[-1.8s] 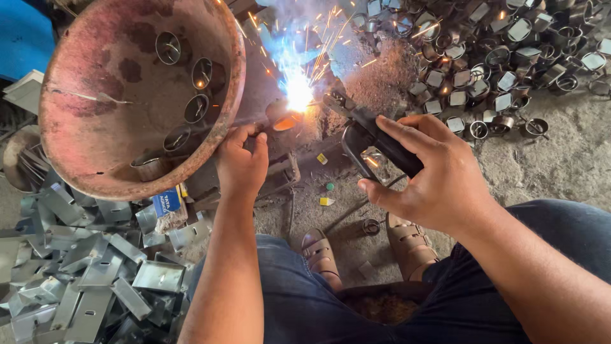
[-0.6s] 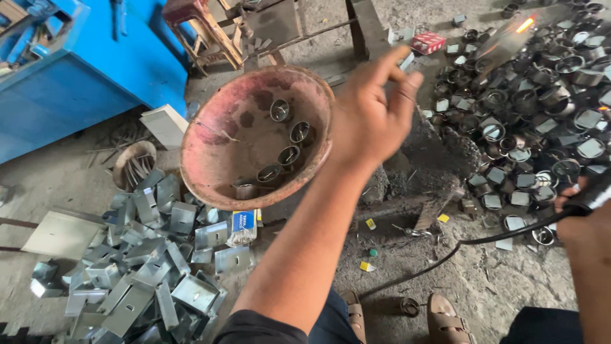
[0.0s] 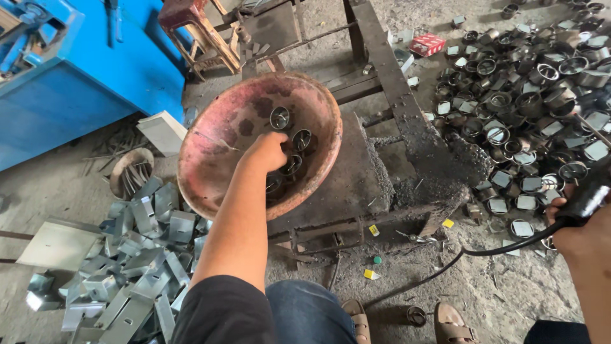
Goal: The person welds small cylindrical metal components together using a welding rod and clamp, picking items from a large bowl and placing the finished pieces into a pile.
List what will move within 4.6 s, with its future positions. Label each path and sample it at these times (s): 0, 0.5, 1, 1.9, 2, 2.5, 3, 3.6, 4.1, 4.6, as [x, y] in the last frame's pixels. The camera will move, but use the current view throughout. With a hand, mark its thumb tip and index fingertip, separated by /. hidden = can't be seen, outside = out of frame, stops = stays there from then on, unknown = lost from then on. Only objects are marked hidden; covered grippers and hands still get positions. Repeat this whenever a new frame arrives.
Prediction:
black welding electrode holder with rod: [587, 196] [588, 190] [566, 184] [476, 199] [471, 201] [466, 202] stops
small cylindrical metal component: [291, 164] [293, 158] [284, 117] [373, 165] [374, 165] [375, 165] [376, 166] hidden hidden [377, 167]
left hand: [283, 156]/[289, 145] [279, 158]/[277, 147] [278, 132]/[274, 129] [354, 178]/[352, 173] [354, 178]/[351, 169] [353, 179]/[349, 172] [356, 177]/[357, 166] [357, 175]/[355, 164] [363, 177]/[367, 168] [359, 178]/[356, 167]
right hand: [606, 189]/[584, 182] outside/[598, 181] [590, 166]/[571, 172] [453, 233]/[483, 183] [449, 237]/[479, 187] [444, 240]/[471, 187] [446, 239]/[473, 187] [452, 229]/[483, 185] [445, 236]/[473, 186] [447, 235]/[473, 186]

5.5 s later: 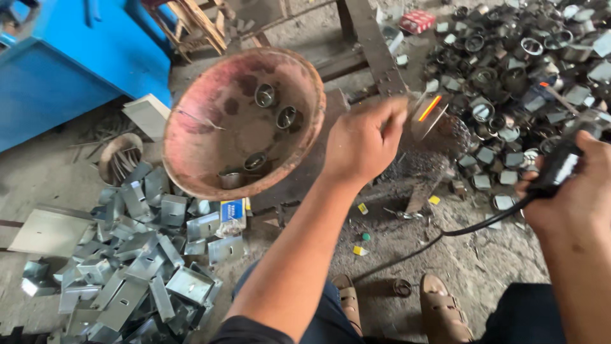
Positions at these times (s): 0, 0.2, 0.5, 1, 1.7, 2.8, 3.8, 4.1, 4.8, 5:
black welding electrode holder with rod: [563, 161] [586, 167] [558, 173] [551, 164] [450, 171] [437, 178] [431, 178] [431, 178] [507, 142] [547, 145]
small cylindrical metal component: [287, 118] [289, 119] [292, 121] [291, 109] [356, 152] [357, 151] [354, 151] [353, 151] [363, 150] [351, 198]
left hand: [400, 113]/[403, 105] [343, 96]/[333, 81] [288, 126]/[289, 119] [281, 122]/[284, 112] [331, 160]/[338, 150] [336, 160]/[334, 149] [337, 157]/[339, 153] [335, 159]/[335, 149] [349, 160]/[345, 158] [355, 177]/[353, 175]
right hand: [582, 139]/[563, 150] outside/[590, 151] [582, 146]/[566, 159] [570, 143]/[558, 153] [424, 202]/[458, 154] [420, 211]/[443, 160] [417, 213]/[440, 163] [416, 210]/[441, 162] [481, 163]/[509, 132] [539, 143]/[562, 119]

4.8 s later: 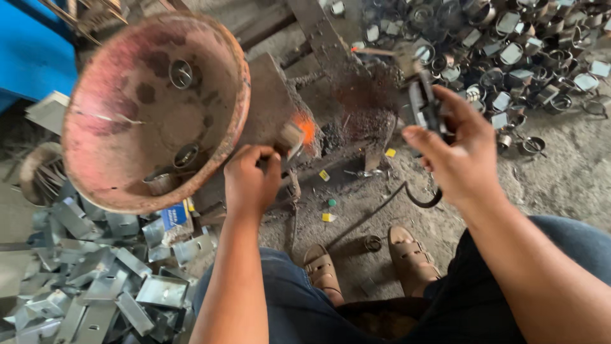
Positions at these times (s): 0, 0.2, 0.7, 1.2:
black welding electrode holder with rod: [426, 107] [464, 102] [500, 124] [482, 110]
small cylindrical metal component: [291, 138] [286, 197] hidden hidden
left hand: [275, 156]/[271, 154] [281, 177]/[279, 174] [222, 116]/[212, 102] [196, 116]/[182, 107]
right hand: [405, 136]/[427, 95] [455, 103]/[475, 71] [503, 95]/[491, 88] [491, 94]/[481, 102]

